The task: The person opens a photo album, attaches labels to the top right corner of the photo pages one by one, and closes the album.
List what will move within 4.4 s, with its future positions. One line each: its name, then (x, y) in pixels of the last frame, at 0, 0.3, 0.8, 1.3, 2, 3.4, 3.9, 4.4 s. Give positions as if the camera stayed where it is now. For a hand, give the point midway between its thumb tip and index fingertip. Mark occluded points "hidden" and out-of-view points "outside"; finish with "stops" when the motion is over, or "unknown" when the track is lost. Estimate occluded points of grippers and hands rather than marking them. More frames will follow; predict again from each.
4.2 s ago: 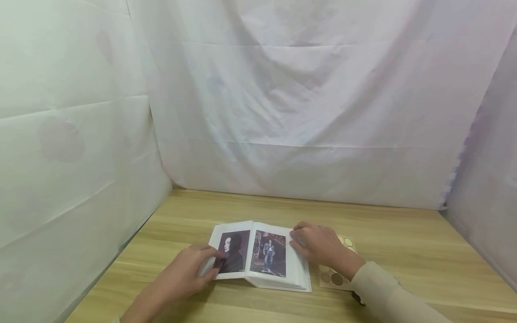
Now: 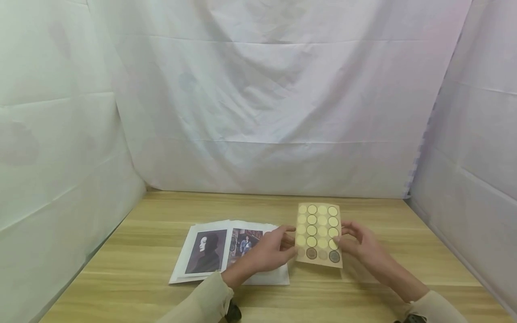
yellow sheet of round stickers: (318, 234) (322, 229) (319, 229) (306, 230) (302, 226) (298, 228) (300, 231) (302, 234)
light tan round sticker: (301, 253) (303, 245) (302, 245) (305, 246) (304, 247) (303, 246) (307, 242) (311, 238)
right hand: (336, 235) (341, 231) (340, 228) (316, 246) (306, 255) (307, 255) (311, 247) (316, 244)

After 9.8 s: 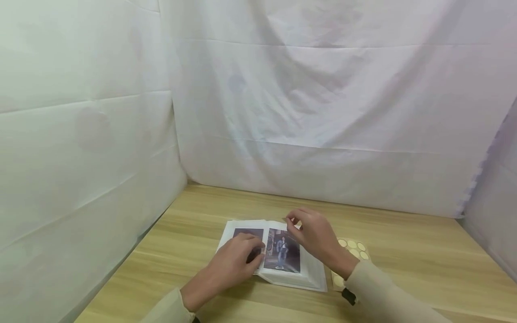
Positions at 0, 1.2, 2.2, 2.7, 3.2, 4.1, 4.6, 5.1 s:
light tan round sticker: (285, 219) (267, 216) (261, 218) (260, 220) (258, 225) stops
left hand: (264, 254) (273, 261) (276, 260) (277, 261) (277, 261) (276, 264) (277, 262) (281, 261)
right hand: (288, 224) (271, 219) (264, 219) (262, 220) (260, 226) (261, 231) (269, 224) (281, 218)

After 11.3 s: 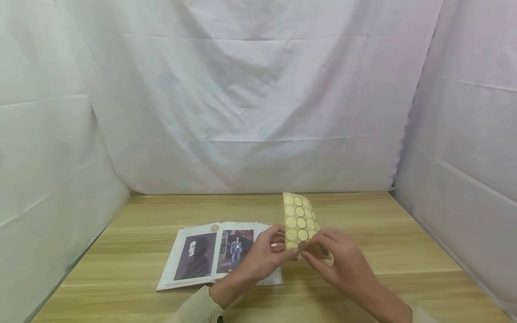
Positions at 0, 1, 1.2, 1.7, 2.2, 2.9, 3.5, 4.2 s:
yellow sheet of round stickers: (301, 225) (287, 225) (292, 225) (296, 226) (297, 226) (301, 227) (303, 242) (305, 253)
dark-rimmed brown round sticker: (303, 247) (300, 252) (302, 251) (305, 246) (308, 242) (314, 237) (318, 239) (316, 243)
left hand: (298, 246) (298, 247) (299, 246) (296, 243) (295, 243) (296, 244) (298, 252) (291, 279)
right hand: (307, 256) (303, 255) (305, 254) (309, 251) (312, 247) (320, 244) (324, 244) (323, 247)

